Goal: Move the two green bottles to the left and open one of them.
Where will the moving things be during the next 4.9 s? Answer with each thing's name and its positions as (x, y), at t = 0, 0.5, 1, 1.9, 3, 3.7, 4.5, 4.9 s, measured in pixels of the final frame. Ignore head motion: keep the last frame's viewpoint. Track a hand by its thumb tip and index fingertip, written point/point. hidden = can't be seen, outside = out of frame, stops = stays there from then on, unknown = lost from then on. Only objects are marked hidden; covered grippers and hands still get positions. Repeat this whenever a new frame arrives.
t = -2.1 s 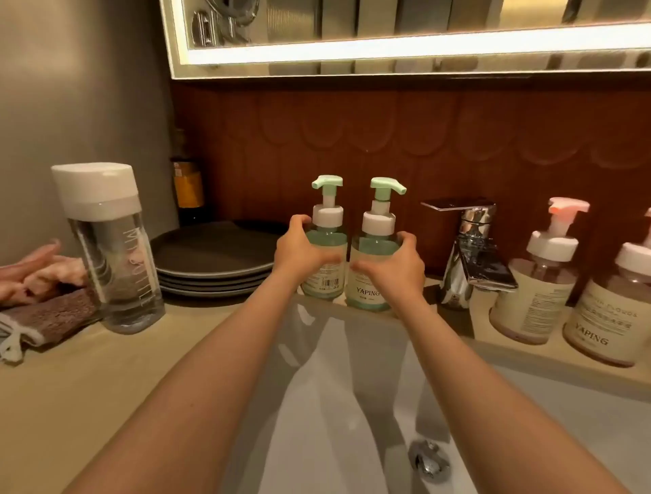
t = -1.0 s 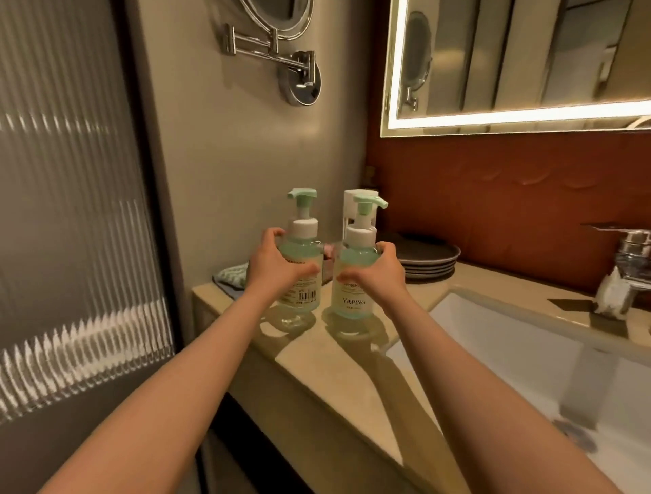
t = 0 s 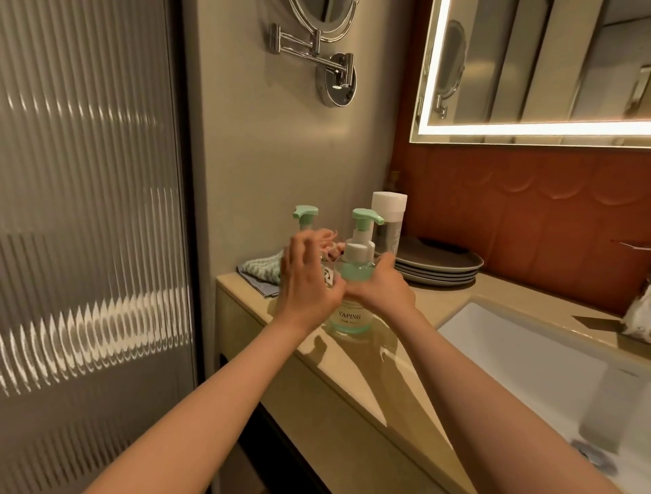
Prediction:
green pump soap bottle: (353, 295) (364, 296) stops
green and white pump head: (362, 237) (368, 237) (371, 234) (368, 241) (368, 237) (379, 196) (404, 238) (395, 257)
left hand: (334, 274)/(325, 229) (383, 280)/(342, 239) (360, 262)/(346, 252) (389, 283)/(349, 253) (384, 285)/(343, 253) (389, 285)/(350, 256) (390, 285)/(346, 253) (389, 282)/(345, 252)
right hand: (330, 283)/(375, 263) (355, 254)/(367, 242) (339, 243)/(378, 237) (368, 264)/(394, 233) (343, 260)/(365, 242) (372, 227)/(369, 203) (398, 254)/(418, 231) (372, 286)/(385, 273)

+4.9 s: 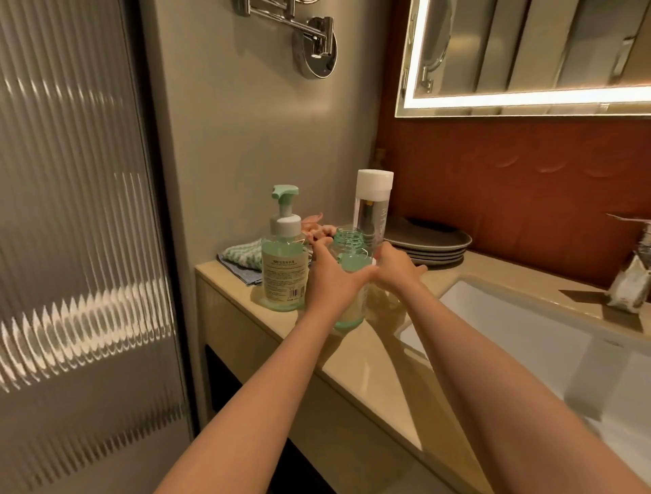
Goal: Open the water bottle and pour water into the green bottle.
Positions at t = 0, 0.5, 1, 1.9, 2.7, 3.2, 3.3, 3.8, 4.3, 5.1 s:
green pump soap bottle: (349, 282) (347, 282) (329, 298) (329, 298) (329, 298) (329, 298) (329, 298) (339, 293) (356, 292) (371, 305)
green and white pump head: (382, 238) (372, 262) (363, 283) (363, 283) (363, 283) (363, 283) (363, 283) hidden hidden hidden
clear water bottle: (369, 221) (369, 221) (389, 206) (378, 210) (523, 235) (481, 325) (474, 327) (442, 312) (455, 324) (451, 322)
white bottle cap: (374, 180) (374, 180) (383, 176) (381, 182) (463, 162) (417, 208) (416, 211) (412, 211) (415, 211) (407, 211)
left hand: (377, 265)/(329, 234) (381, 263)/(324, 220) (381, 159)/(362, 155) (369, 168)/(361, 160) (485, 162)/(447, 141) (440, 187)/(412, 134) (399, 213)/(363, 145) (360, 293)/(325, 204) (374, 275)/(345, 197) (433, 265)/(377, 218)
right hand: (359, 269)/(372, 255) (361, 273)/(367, 261) (381, 212)/(402, 199) (356, 217)/(385, 217) (437, 219)/(459, 200) (391, 280)/(409, 239) (387, 277)/(410, 239) (379, 282)/(399, 242) (392, 217)/(431, 184) (383, 213)/(403, 214)

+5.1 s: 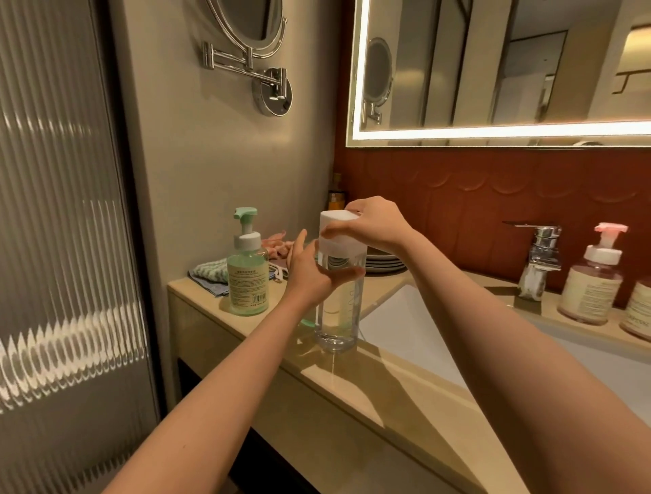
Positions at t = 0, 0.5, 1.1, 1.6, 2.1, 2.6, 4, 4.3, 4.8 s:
white bottle cap: (342, 224) (341, 224) (341, 223) (341, 224) (338, 223) (338, 223) (376, 239) (371, 259) hidden
left hand: (362, 265)/(321, 231) (358, 267)/(321, 235) (361, 265)/(324, 234) (361, 266)/(322, 235) (358, 266)/(312, 239) (359, 267)/(312, 240) (357, 270)/(317, 238) (361, 274)/(323, 241) (356, 277)/(323, 241)
right hand: (320, 226)/(339, 227) (317, 228)/(337, 219) (301, 227)/(332, 201) (308, 223)/(330, 214) (313, 223)/(344, 202) (308, 217)/(340, 206) (366, 214)/(376, 219) (364, 254)/(379, 255) (357, 280)/(365, 277)

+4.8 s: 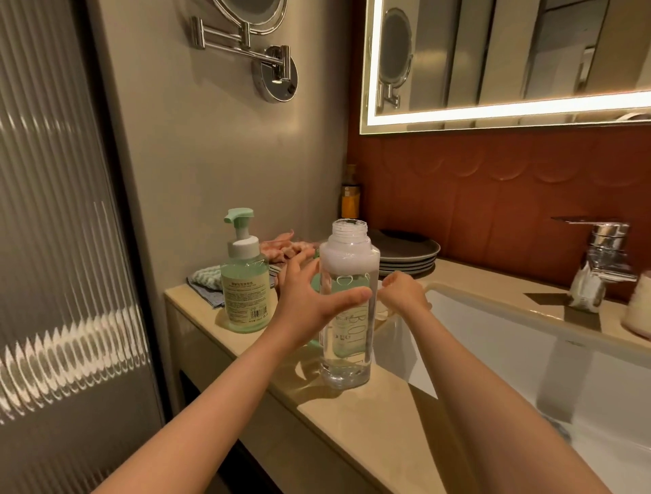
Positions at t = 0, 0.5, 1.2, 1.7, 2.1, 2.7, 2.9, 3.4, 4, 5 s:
green pump soap bottle: (325, 309) (325, 309) (329, 300) (332, 310) (344, 325) (349, 324) stops
clear water bottle: (348, 308) (348, 307) (386, 308) (414, 306) (435, 298) (438, 286) (444, 285) (451, 279) stops
left hand: (370, 297)/(331, 247) (375, 290)/(328, 247) (352, 309)/(292, 264) (355, 302)/(308, 269) (367, 326)/(326, 285) (373, 326)/(326, 283) stops
right hand: (373, 290)/(382, 286) (376, 299)/(357, 252) (355, 322)/(387, 256) (381, 318)/(421, 251) (402, 311)/(417, 250) (402, 293)/(402, 238) (405, 290)/(402, 234) (410, 289)/(401, 229) stops

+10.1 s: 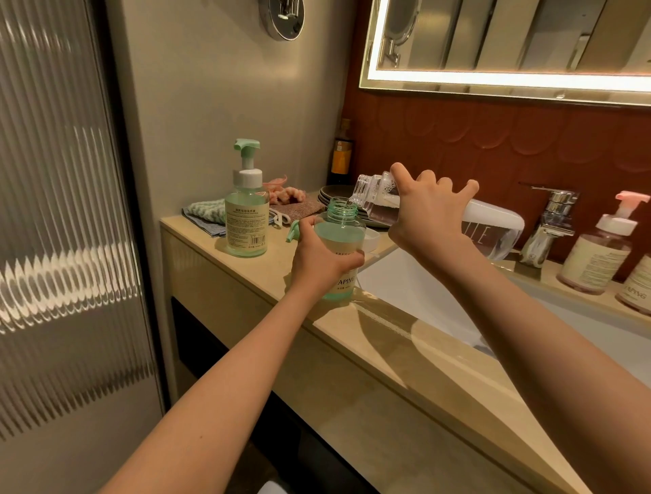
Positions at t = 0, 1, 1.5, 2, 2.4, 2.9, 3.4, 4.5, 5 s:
clear water bottle: (437, 211) (438, 211) (439, 210) (438, 210) (439, 209) (439, 209) (440, 209) (439, 210) (426, 226)
right hand: (400, 219)/(394, 167) (400, 218)/(393, 167) (401, 219)/(393, 167) (400, 218)/(391, 165) (399, 217)/(392, 166) (398, 217)/(392, 166) (397, 217)/(392, 166) (398, 217)/(392, 169) (395, 233)/(397, 184)

